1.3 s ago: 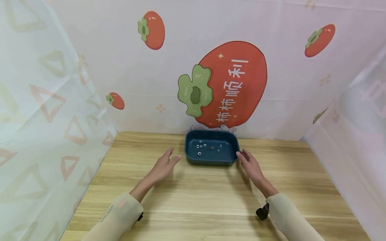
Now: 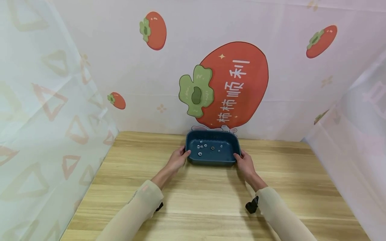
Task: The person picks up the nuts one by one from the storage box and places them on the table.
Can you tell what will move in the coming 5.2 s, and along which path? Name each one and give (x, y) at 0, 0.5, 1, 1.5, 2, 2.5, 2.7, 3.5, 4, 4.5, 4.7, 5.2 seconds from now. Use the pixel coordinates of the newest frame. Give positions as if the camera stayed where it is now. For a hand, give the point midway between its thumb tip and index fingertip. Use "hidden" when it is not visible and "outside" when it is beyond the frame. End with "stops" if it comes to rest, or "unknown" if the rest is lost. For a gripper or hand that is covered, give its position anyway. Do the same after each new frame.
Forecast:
dark blue storage box: (213, 148) (213, 148) (212, 148) (211, 150) (210, 158) (210, 168) (210, 171) (208, 178) stops
left hand: (185, 148) (187, 149) (186, 150) (184, 153) (182, 162) (182, 172) (182, 175) (180, 181) (179, 182) (177, 180) (174, 176) (171, 169)
right hand: (233, 152) (234, 153) (234, 153) (233, 156) (233, 164) (236, 175) (235, 178) (234, 184) (233, 184) (233, 183) (234, 180) (230, 180)

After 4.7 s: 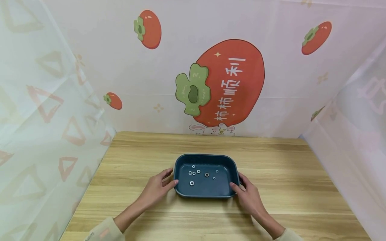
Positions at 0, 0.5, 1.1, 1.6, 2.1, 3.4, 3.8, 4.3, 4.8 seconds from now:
left hand: (172, 175) (169, 169) (181, 170) (186, 175) (188, 179) (186, 184) (187, 184) (188, 186) (191, 183)
right hand: (233, 178) (228, 178) (224, 180) stops

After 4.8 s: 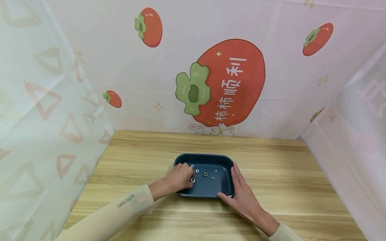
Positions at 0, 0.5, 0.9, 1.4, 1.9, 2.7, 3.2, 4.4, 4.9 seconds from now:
large silver hex nut: (193, 180) (193, 172) (190, 169) (186, 166) (179, 164) (158, 156) (150, 153) (118, 151) (118, 152)
left hand: (189, 183) (190, 174) (187, 171) (183, 170) (176, 167) (156, 159) (147, 156) (115, 152) (113, 155)

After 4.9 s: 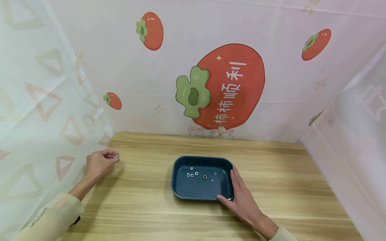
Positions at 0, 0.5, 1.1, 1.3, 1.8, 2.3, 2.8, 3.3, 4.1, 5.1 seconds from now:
large silver hex nut: (118, 155) (118, 159) (118, 164) stops
left hand: (113, 157) (114, 163) (112, 166) (112, 167) (111, 167) (111, 167) (106, 163) (126, 156) (156, 155) (181, 168)

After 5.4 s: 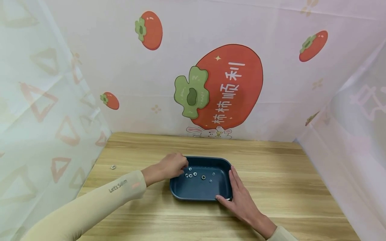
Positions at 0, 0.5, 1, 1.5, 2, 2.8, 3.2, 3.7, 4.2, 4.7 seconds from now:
small silver hex nut: (186, 175) (186, 175) (186, 175) (186, 175) (187, 176) hidden hidden (194, 171) (193, 167) (188, 164)
left hand: (181, 171) (183, 173) (183, 174) (183, 175) (184, 174) (184, 177) (187, 177) (190, 173) (190, 169) (185, 167)

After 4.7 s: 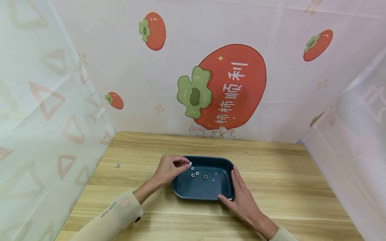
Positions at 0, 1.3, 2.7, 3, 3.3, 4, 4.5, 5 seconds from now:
small silver hex nut: (190, 163) (166, 161) (143, 159) (137, 157) (132, 156) (127, 161) (125, 166) hidden
left hand: (187, 166) (163, 164) (139, 162) (133, 159) (128, 158) (123, 163) (120, 167) (116, 167)

